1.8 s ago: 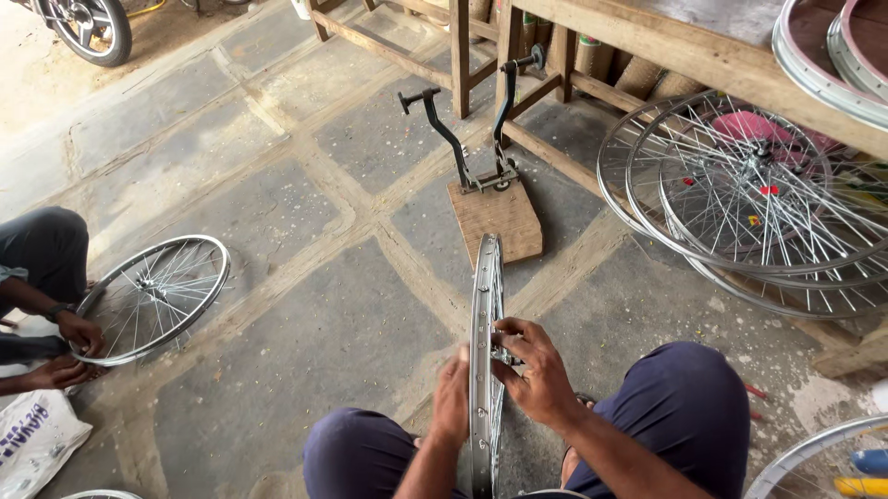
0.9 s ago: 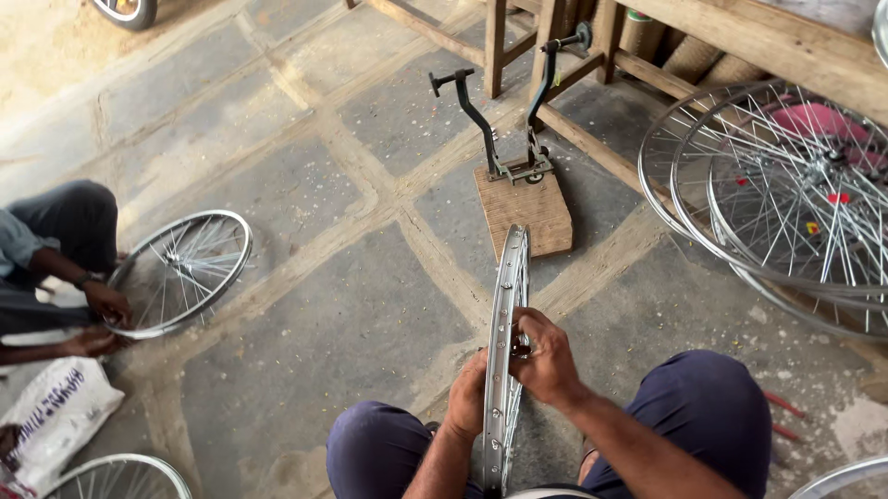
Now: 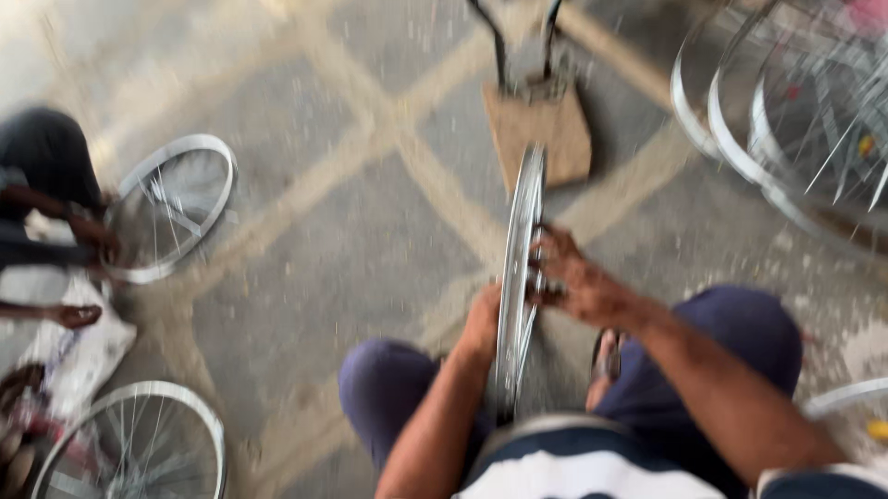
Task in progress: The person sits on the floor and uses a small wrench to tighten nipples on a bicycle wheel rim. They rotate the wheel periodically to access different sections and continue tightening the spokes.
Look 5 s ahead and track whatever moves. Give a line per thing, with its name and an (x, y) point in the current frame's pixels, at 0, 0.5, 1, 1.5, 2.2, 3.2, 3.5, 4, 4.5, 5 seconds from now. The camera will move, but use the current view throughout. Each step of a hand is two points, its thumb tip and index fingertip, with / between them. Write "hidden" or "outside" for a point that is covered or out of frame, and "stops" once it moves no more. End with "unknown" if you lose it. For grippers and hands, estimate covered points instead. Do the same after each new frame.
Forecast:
left hand: (526, 289)/(537, 277) (509, 294)/(531, 280) (518, 289)/(538, 273) (540, 308)/(551, 275) (515, 288)/(534, 271) (526, 284)/(539, 277) (481, 269)/(540, 285) (438, 278)/(467, 260) outside outside
right hand: (530, 305)/(520, 270) (511, 306)/(511, 270) (516, 302)/(522, 271) (541, 309)/(525, 278) (520, 303)/(516, 281) (533, 311)/(525, 284) (527, 317)/(527, 299) (505, 307)/(508, 274) (513, 314)/(515, 277) (513, 315)/(515, 276)

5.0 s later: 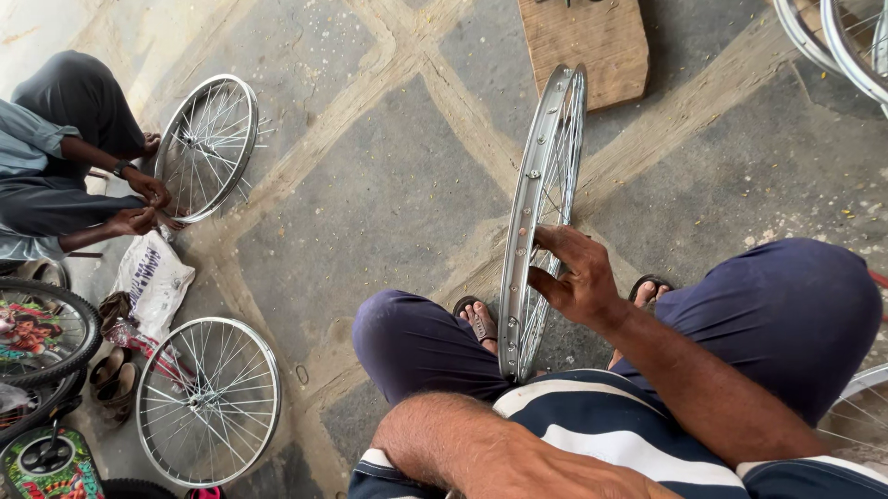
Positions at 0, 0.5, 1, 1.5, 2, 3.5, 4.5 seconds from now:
silver spoked bicycle wheel: (541, 226) (543, 219) (539, 237) (525, 241) (523, 253) (556, 229) (545, 217)
small metal spoke wrench: hidden hidden (550, 257) (552, 235) (553, 238) (600, 190) (558, 248)
left hand: outside outside (548, 208)/(510, 154) (556, 203)/(532, 165) (555, 212)/(553, 209) (568, 304)/(537, 260) (547, 300)/(515, 223)
right hand: (523, 271)/(526, 229) (523, 274)/(529, 232) (535, 268)/(547, 238) (540, 248)/(562, 229) (540, 252)/(558, 239) (597, 204)/(606, 194) (556, 260)/(551, 240)

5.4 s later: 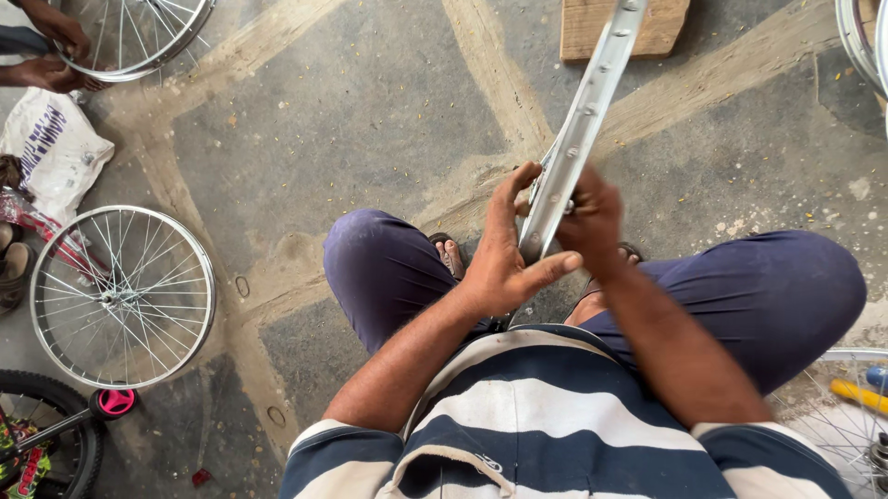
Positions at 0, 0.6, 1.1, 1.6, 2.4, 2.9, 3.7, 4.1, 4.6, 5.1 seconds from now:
small metal spoke wrench: (568, 207) hidden hidden hidden (570, 175) (572, 186) (571, 194) (571, 198) (571, 190) hidden
left hand: (575, 266)/(521, 164) (573, 266)/(521, 164) (571, 260)/(519, 162) (572, 263)/(520, 165) (596, 129)/(564, 22) (538, 270)/(515, 205) (540, 278)/(514, 215) (574, 255)/(534, 171) (572, 254)/(537, 175) (572, 258)/(539, 181)
right hand: (532, 199)/(541, 172) (553, 230)/(562, 188) (571, 217)/(544, 191) (554, 217)/(563, 194) (561, 187)/(583, 152) (575, 205)/(576, 179) (544, 207)/(544, 169) (570, 215)/(571, 187) (544, 204)/(551, 174) (568, 214)/(544, 188)

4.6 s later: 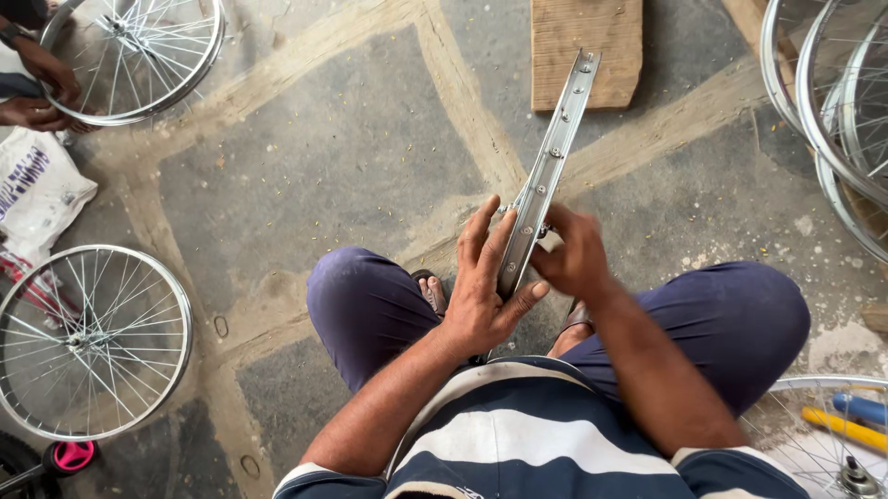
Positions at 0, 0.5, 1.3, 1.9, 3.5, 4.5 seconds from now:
silver spoked bicycle wheel: (540, 197) (544, 205) (553, 204) (550, 202) (554, 218) (533, 216)
small metal spoke wrench: (542, 230) hidden hidden hidden (559, 239) hidden
left hand: (545, 290)/(509, 216) (545, 294)/(512, 222) (561, 302)/(529, 225) (554, 301)/(521, 220) (533, 289)/(537, 196) (527, 217)/(544, 199)
right hand: (518, 243)/(524, 215) (540, 252)/(517, 228) (527, 243)/(520, 220) (532, 245)/(549, 219) (565, 225)/(554, 196) (526, 222)/(550, 182)

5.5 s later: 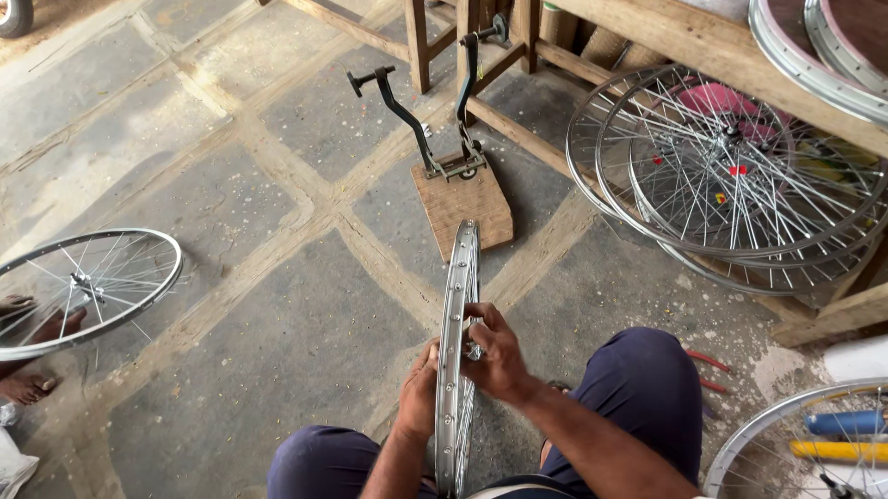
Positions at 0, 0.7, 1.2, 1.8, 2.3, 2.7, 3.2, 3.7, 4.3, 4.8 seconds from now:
small metal spoke wrench: (473, 347) (481, 357) (486, 364) (488, 362) (473, 375) (463, 385) hidden hidden hidden (465, 375)
left hand: (436, 342)/(460, 332) (469, 373)/(472, 347) (453, 360)/(469, 340) (456, 363)/(471, 342) (475, 360)/(432, 299) (464, 409)/(419, 350) (471, 410)/(427, 354) (475, 412)/(429, 354) (475, 409)/(433, 354) (474, 410)/(422, 344)
right hand: (438, 357)/(444, 332) (471, 339)/(472, 324) (449, 376)/(461, 347) (446, 373)/(456, 344) (466, 355)/(452, 335) (465, 378)/(453, 363) (450, 383)/(455, 363) (470, 384)/(448, 362) (440, 388)/(442, 371) (452, 389)/(453, 367)

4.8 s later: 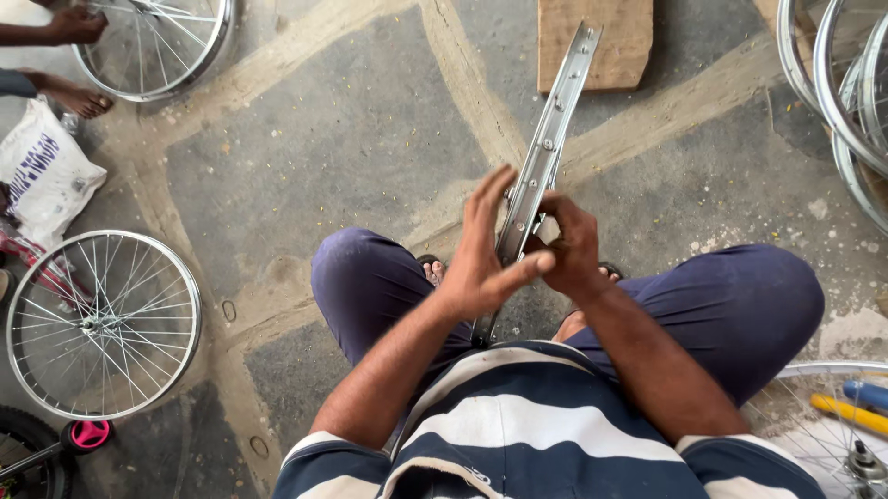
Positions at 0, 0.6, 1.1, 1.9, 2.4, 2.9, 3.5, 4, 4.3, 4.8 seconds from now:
silver spoked bicycle wheel: (536, 184) (544, 180) (528, 193) (528, 197) (526, 194) (538, 200) (536, 201) (539, 201) (548, 202) (546, 202)
small metal spoke wrench: (538, 222) (540, 216) (542, 210) (555, 197) (549, 196) (568, 204) (564, 207) (561, 208) (560, 218) (558, 234)
left hand: (545, 263)/(507, 171) (529, 270)/(519, 182) (493, 202)/(517, 172) (518, 184)/(548, 170) (517, 172)/(546, 161) (536, 178)/(560, 184) (527, 181)/(556, 166) (525, 199)/(543, 181) (545, 192)/(569, 201) (522, 207)/(543, 214)
right hand: (518, 231)/(527, 209) (563, 206)/(562, 186) (535, 225)/(538, 178) (500, 192)/(520, 165) (502, 171)/(534, 158) (530, 220)/(523, 169) (535, 218)/(522, 169) (524, 197)/(543, 172) (553, 242)/(548, 190) (507, 222)/(539, 210)

